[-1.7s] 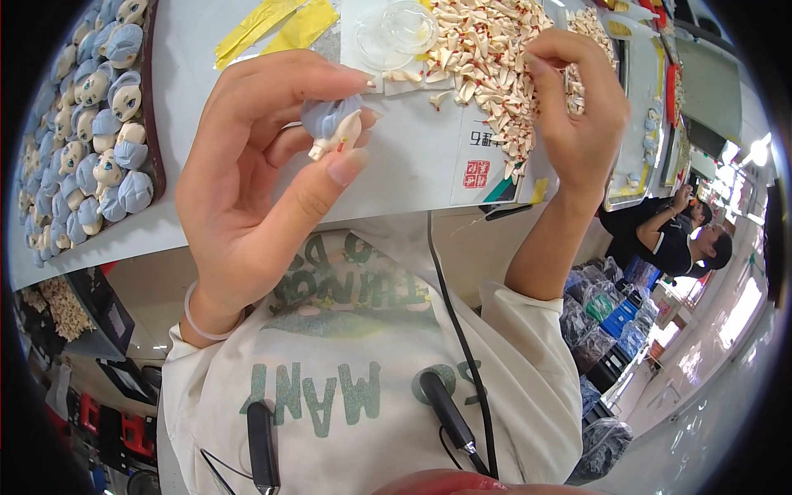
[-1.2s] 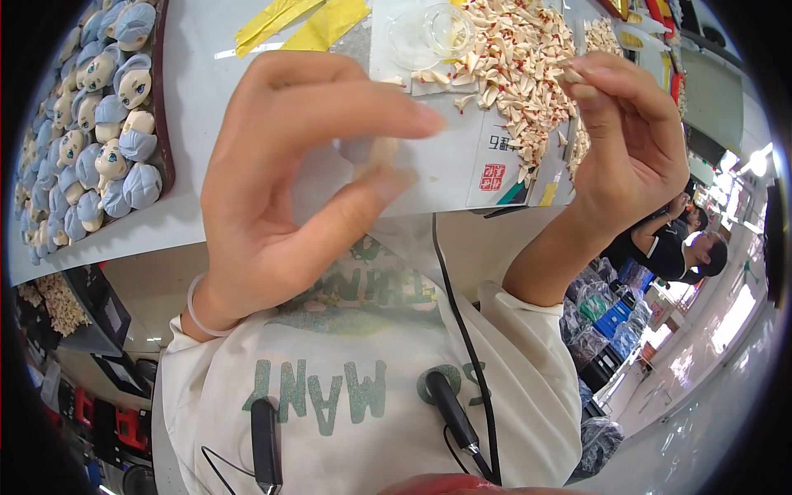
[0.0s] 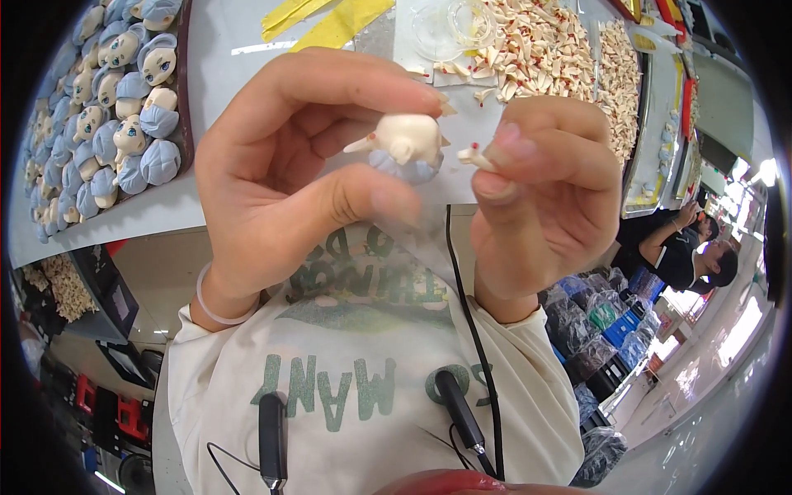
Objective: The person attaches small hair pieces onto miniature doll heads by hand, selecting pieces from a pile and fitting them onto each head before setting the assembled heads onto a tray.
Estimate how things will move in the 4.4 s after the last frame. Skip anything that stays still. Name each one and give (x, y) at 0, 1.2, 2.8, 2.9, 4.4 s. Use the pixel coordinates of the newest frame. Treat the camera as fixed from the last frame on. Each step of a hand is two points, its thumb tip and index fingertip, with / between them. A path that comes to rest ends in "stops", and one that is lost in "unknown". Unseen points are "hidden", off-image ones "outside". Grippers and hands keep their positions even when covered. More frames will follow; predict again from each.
blue-haired doll head: (407, 147) (672, 148) (677, 168) (677, 168) hidden
left hand: (435, 228)/(401, 81) (411, 169)/(399, 78) unknown
right hand: (459, 173)/(499, 146) (651, 143)/(668, 129) (628, 129)/(633, 112) (628, 127)/(631, 112) (597, 61)/(612, 43)

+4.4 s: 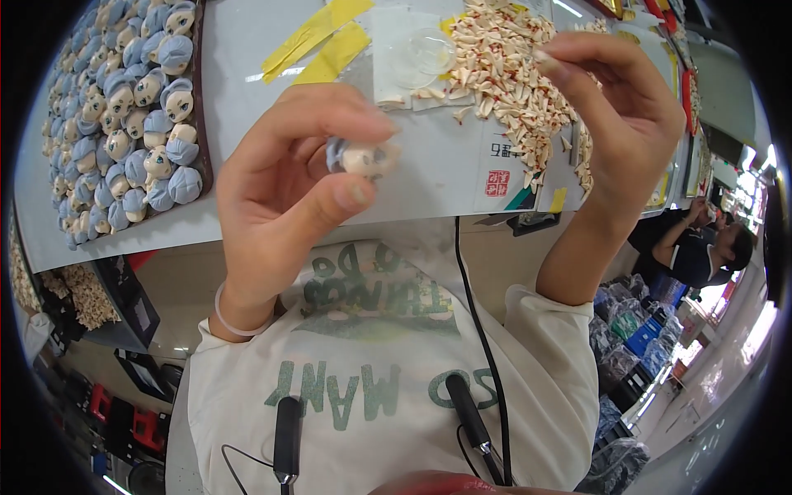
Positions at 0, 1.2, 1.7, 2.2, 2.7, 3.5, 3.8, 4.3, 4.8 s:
blue-haired doll head: (360, 157) (386, 152) (397, 178) (369, 142) (366, 136) (362, 147) (357, 159) (358, 155) (353, 153)
small cream piece with red tip: (541, 54) (439, 186) (416, 186) (381, 154) (369, 146) hidden hidden (326, 161) (321, 168)
small cream piece with red tip: hidden hidden hidden hidden hidden (583, 136) (503, 62) (455, 63) (490, 92)
left hand: (359, 184)/(356, 105) (396, 207)/(384, 111) (404, 230)/(393, 142) (394, 182)/(373, 103) (389, 170)/(377, 99) (378, 198)/(363, 141) (377, 204)/(369, 148) (378, 222)/(367, 120) (371, 232)/(354, 110)
right hand: (561, 65)/(573, 44) (436, 201)/(468, 161) (408, 183)/(438, 169) (550, 91)/(551, 69) (568, 84)/(571, 72) (579, 144)/(590, 123) (504, 71)/(522, 49) (471, 58)/(475, 41) (480, 99)/(504, 85)

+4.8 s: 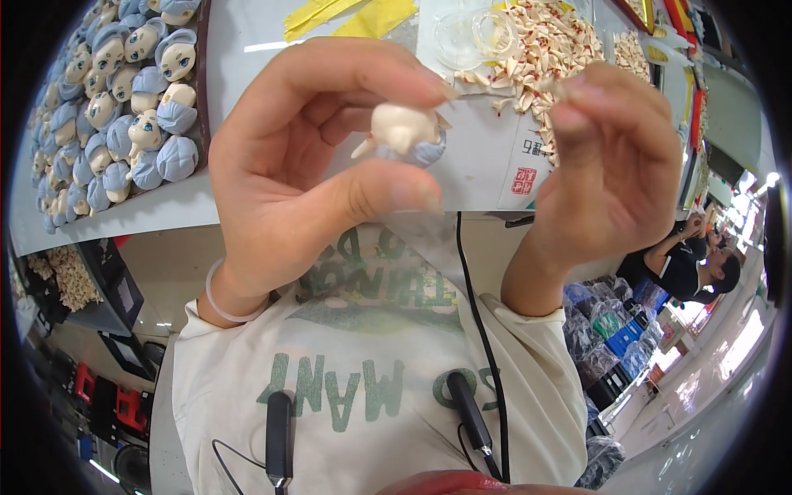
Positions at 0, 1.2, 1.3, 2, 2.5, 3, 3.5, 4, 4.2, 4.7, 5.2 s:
blue-haired doll head: (408, 134) (439, 173) (528, 146) hidden hidden hidden hidden hidden hidden hidden hidden
blue-haired doll head: hidden hidden hidden hidden hidden hidden (95, 128) (350, 154) (387, 131) (402, 129) (413, 146)
small cream piece with red tip: hidden hidden hidden hidden hidden hidden hidden hidden (671, 177) (627, 99) (509, 41)
left hand: (430, 235)/(406, 81) (447, 193)/(396, 37) (446, 184)/(391, 37) unknown
right hand: (540, 94)/(574, 86) (427, 191)/(460, 136) (531, 154)/(571, 107) (668, 164)/(680, 146) (641, 142)/(644, 134) (653, 131)/(656, 126) (660, 130)/(665, 122) (671, 158)/(677, 147) (670, 185)/(676, 164) (633, 105)/(646, 90) (523, 38)/(536, 21)

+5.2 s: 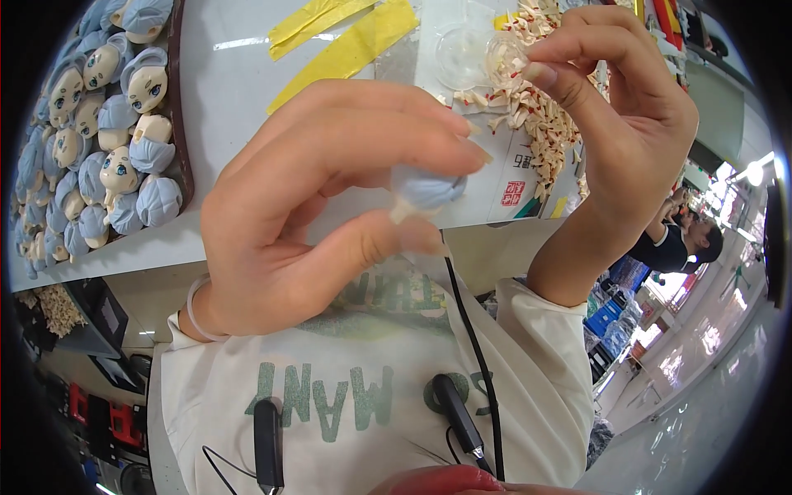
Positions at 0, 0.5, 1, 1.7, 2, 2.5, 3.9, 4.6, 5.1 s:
blue-haired doll head: (427, 187) (434, 184) (429, 203) (416, 165) (415, 166) (418, 168) (403, 171) (398, 210) (427, 205)
small cream piece with red tip: (520, 63) (530, 205) (452, 219) (443, 180) (442, 179) (444, 181) (422, 181) (400, 179) (382, 179)
small cream piece with red tip: hidden hidden hidden hidden hidden hidden (615, 156) (605, 112) (603, 143)
left hand: (432, 244)/(440, 151) (444, 277)/(427, 128) (423, 253)/(426, 163) (429, 217)/(404, 114) (430, 213)/(405, 113) (428, 210)/(411, 119) (419, 236)/(410, 142) (436, 287)/(416, 174) (463, 295)/(439, 158)
right hand: (534, 61)/(552, 47) (519, 219)/(564, 172) (434, 215)/(495, 215) (576, 101)/(579, 86) (585, 90)/(587, 87) (603, 116)/(611, 102) (606, 168)/(625, 152) (616, 122)/(614, 96) (614, 116)/(607, 118)

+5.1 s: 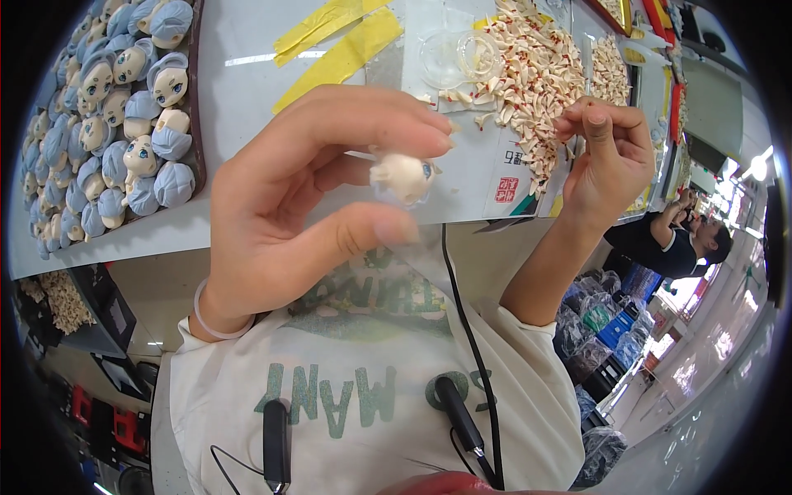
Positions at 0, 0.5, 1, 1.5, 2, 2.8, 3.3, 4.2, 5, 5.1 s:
blue-haired doll head: (402, 178) (393, 173) (407, 190) (404, 202) (414, 183) (404, 165) (391, 162) (421, 216) (651, 146) (648, 131)
small cream piece with red tip: (361, 156) (362, 152) (363, 179) (365, 205) (376, 180) (363, 175) (348, 178) hidden hidden hidden
small cream piece with red tip: (584, 129) (585, 157) (487, 195) (434, 207) (536, 120) (540, 75) (433, 158) (453, 213) hidden hidden
left hand: (437, 260)/(414, 140) (420, 246)/(393, 136) (427, 263)/(395, 137) (423, 288)/(395, 152) (439, 274)/(408, 143) (427, 246)/(402, 98) (413, 228)/(370, 87) (422, 229)/(412, 183) (368, 159)/(376, 123) (317, 148)/(323, 115)
right hand: (597, 105)/(592, 109) (612, 169)/(584, 144) (485, 217)/(508, 169) (411, 242)/(453, 195) (530, 120)/(555, 116) (537, 83)/(563, 73) (429, 175)/(456, 157) (411, 261)/(479, 141) (650, 153)/(659, 139) (648, 146)/(658, 128)

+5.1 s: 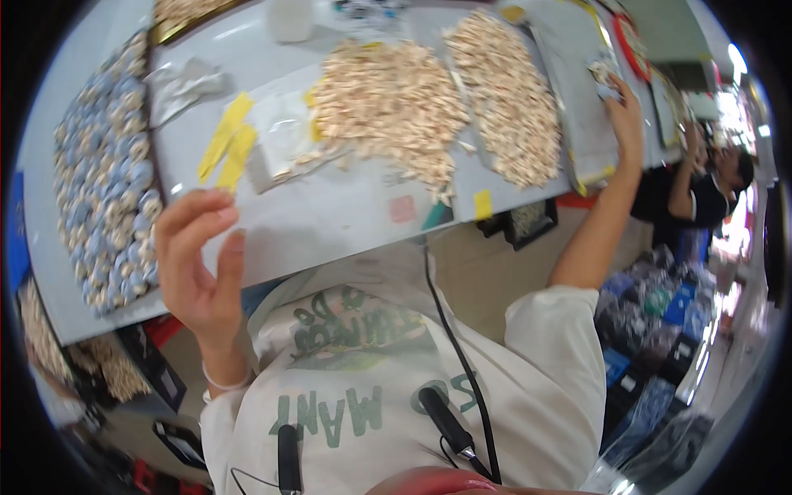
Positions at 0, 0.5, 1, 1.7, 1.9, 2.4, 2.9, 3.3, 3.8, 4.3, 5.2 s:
blue-haired doll head: hidden hidden hidden (252, 248) (279, 229) (279, 233) (273, 226) (282, 225) (265, 219) (279, 233) (286, 220)
small cream piece with red tip: hidden hidden hidden hidden (561, 99) (520, 101) (337, 108) (303, 125) (304, 180) (287, 235) (301, 225)
left hand: (227, 226)/(214, 210) (109, 137)/(109, 102) (75, 187)/(71, 167) (264, 269)/(246, 224) (288, 257)/(275, 215) (295, 260)/(279, 208) (278, 256)/(274, 200) (286, 254)/(284, 204) (281, 260)/(267, 197) (305, 275)/(272, 204) (308, 253)/(281, 194)
right hand: (614, 105)/(616, 81) (610, 121)/(610, 92) (547, 110)/(541, 85) (545, 96)/(544, 90) (565, 96)/(562, 82) (525, 95)/(526, 82) (347, 107)/(342, 83) (312, 116)/(307, 105) (302, 178)/(310, 148) (285, 232)/(296, 215) (409, 115)/(383, 93)

